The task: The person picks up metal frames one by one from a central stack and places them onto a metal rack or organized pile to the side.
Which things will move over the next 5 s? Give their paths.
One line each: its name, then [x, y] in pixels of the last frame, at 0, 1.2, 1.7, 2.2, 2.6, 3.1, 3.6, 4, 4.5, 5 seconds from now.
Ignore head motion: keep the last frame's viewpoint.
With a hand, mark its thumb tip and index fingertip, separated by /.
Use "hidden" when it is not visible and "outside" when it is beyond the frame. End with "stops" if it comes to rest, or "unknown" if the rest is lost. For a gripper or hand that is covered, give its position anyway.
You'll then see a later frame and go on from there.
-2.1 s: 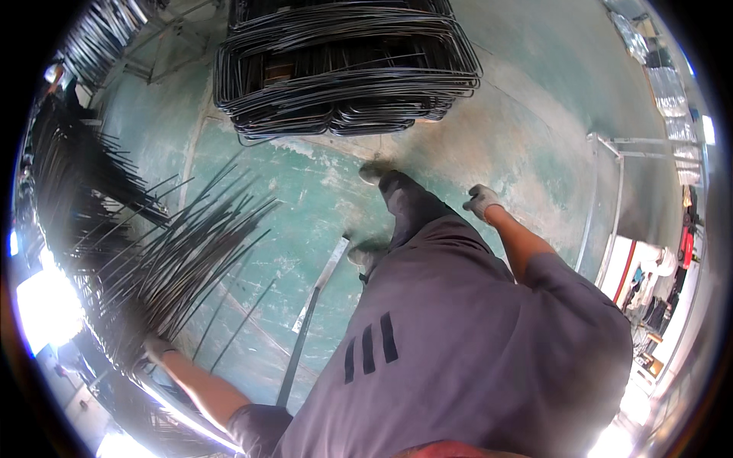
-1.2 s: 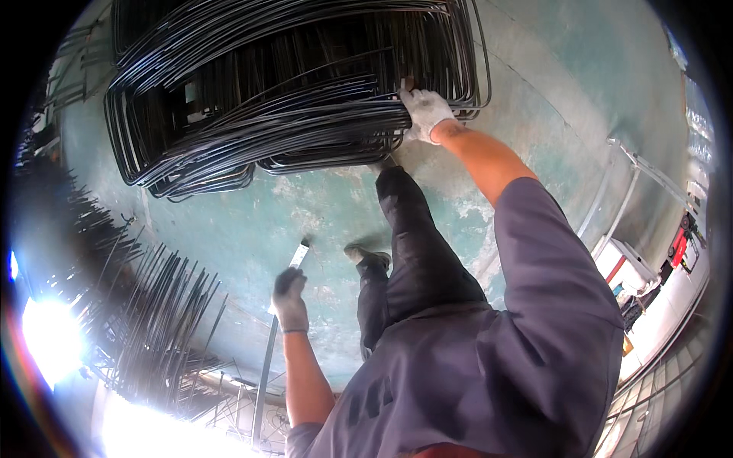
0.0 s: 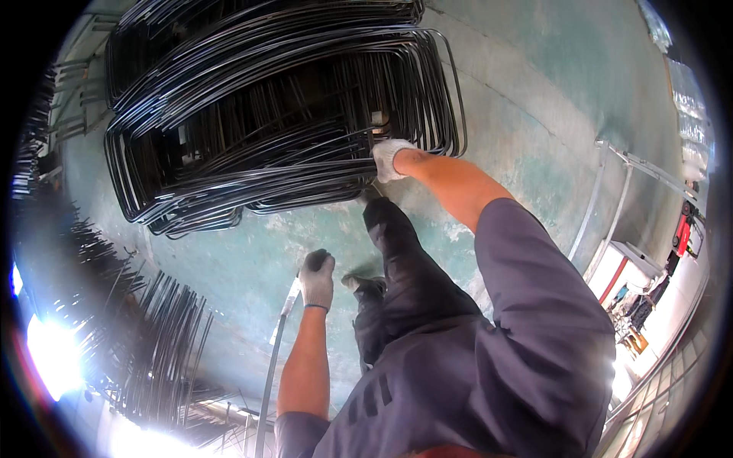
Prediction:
bundle of black U-shaped metal frames: [298, 120] [331, 181] [326, 254] [365, 367] [365, 382] [331, 401] [281, 419] [232, 411] [194, 386] [174, 372]
left hand: [330, 258]/[324, 250] [342, 242]/[340, 232] [304, 352]/[337, 328] outside outside outside outside outside [224, 457]/[225, 457] [228, 453]/[231, 455]
right hand: [389, 173]/[390, 169] [369, 273]/[366, 252] [385, 362]/[383, 332] [419, 447]/[396, 427] [416, 455]/[402, 447] outside outside outside outside/[201, 453] outside

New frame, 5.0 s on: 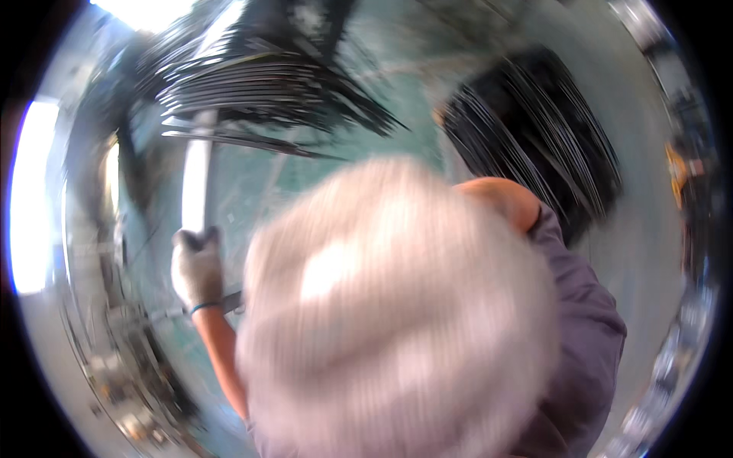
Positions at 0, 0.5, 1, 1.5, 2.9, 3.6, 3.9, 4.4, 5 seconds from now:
bundle of black U-shaped metal frames: [570, 131] [570, 131] [570, 131] [570, 131] [588, 199] [605, 239] [592, 263] [534, 294] [429, 336]
left hand: [206, 223]/[190, 231] [208, 236]/[189, 235] [486, 301]/[482, 294] [557, 252]/[551, 253] [591, 214]/[586, 217] [644, 260]/[646, 252] [652, 288]/[653, 275] [518, 351]/[530, 337] [344, 396]/[349, 387]
right hand: [285, 323]/[243, 278] [555, 367]/[573, 366] [571, 289]/[580, 274] [601, 248]/[606, 235] [597, 245]/[587, 238] [639, 299]/[630, 294] [649, 330]/[630, 324] [622, 342]/[594, 342] [515, 393]/[461, 391]

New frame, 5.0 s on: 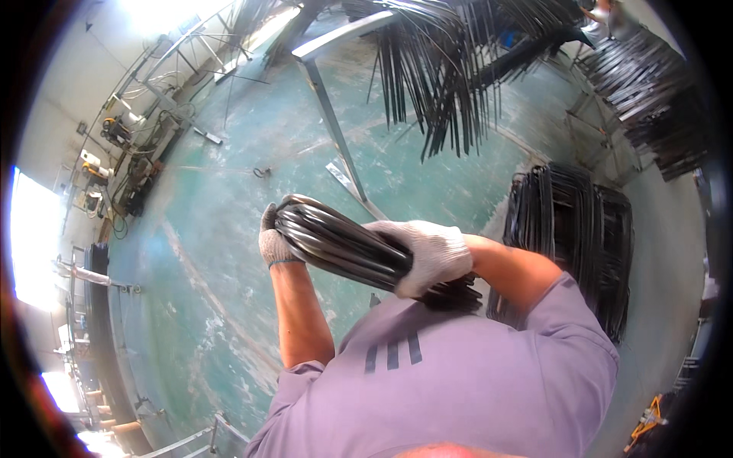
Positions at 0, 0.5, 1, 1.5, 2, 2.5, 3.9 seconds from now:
bundle of black U-shaped metal frames: [366, 252] [322, 157] [409, 84] [429, 79] [422, 31] [417, 49] [417, 49]
bundle of black U-shaped metal frames: hidden hidden hidden hidden [539, 258] [539, 258] [512, 255]
left hand: [269, 206]/[283, 198] [228, 96]/[244, 81] [345, 9]/[348, 10] [371, 32]/[369, 22] [382, 29]/[385, 13] [370, 24]/[371, 10] [392, 37]/[392, 27]
right hand: [400, 294]/[358, 239] [301, 104]/[299, 92] [371, 25]/[380, 14] [398, 35]/[404, 15] [456, 10]/outside [531, 205]/[552, 205] [515, 218]/[521, 216]

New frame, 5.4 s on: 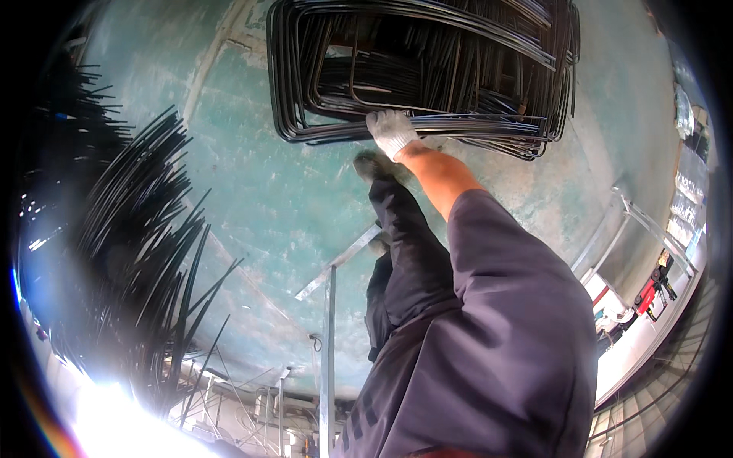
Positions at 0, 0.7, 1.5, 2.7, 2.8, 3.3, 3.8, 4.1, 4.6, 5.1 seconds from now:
bundle of black U-shaped metal frames: [395, 92] [392, 94] [376, 69] [391, 448] [396, 449] [408, 442] [428, 449] [421, 449] [319, 432] [211, 370]
left hand: [196, 392]/[183, 391] [197, 398]/[187, 397] [207, 413]/[199, 415] outside outside outside/[380, 457] outside outside outside [201, 442]/[194, 428]
right hand: [380, 129]/[376, 118] [381, 130]/[377, 120] [401, 131]/[390, 98] [449, 451]/[431, 448] [453, 451]/[436, 447] [466, 441]/[453, 435] [476, 436]/[466, 431] [450, 432]/[441, 429] [362, 425]/[344, 425] [367, 284]/[350, 254]

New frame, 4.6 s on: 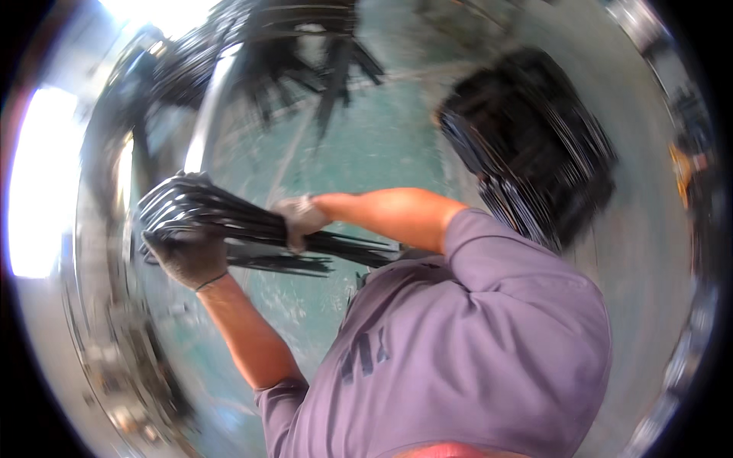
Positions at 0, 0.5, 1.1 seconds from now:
bundle of black U-shaped metal frames: [246, 223] [240, 128] [336, 69]
left hand: [144, 236]/[176, 177] [200, 86]/[222, 78] [385, 149]/[383, 156]
right hand: [301, 252]/[278, 243] [432, 162]/[434, 147] [523, 108]/[537, 95]

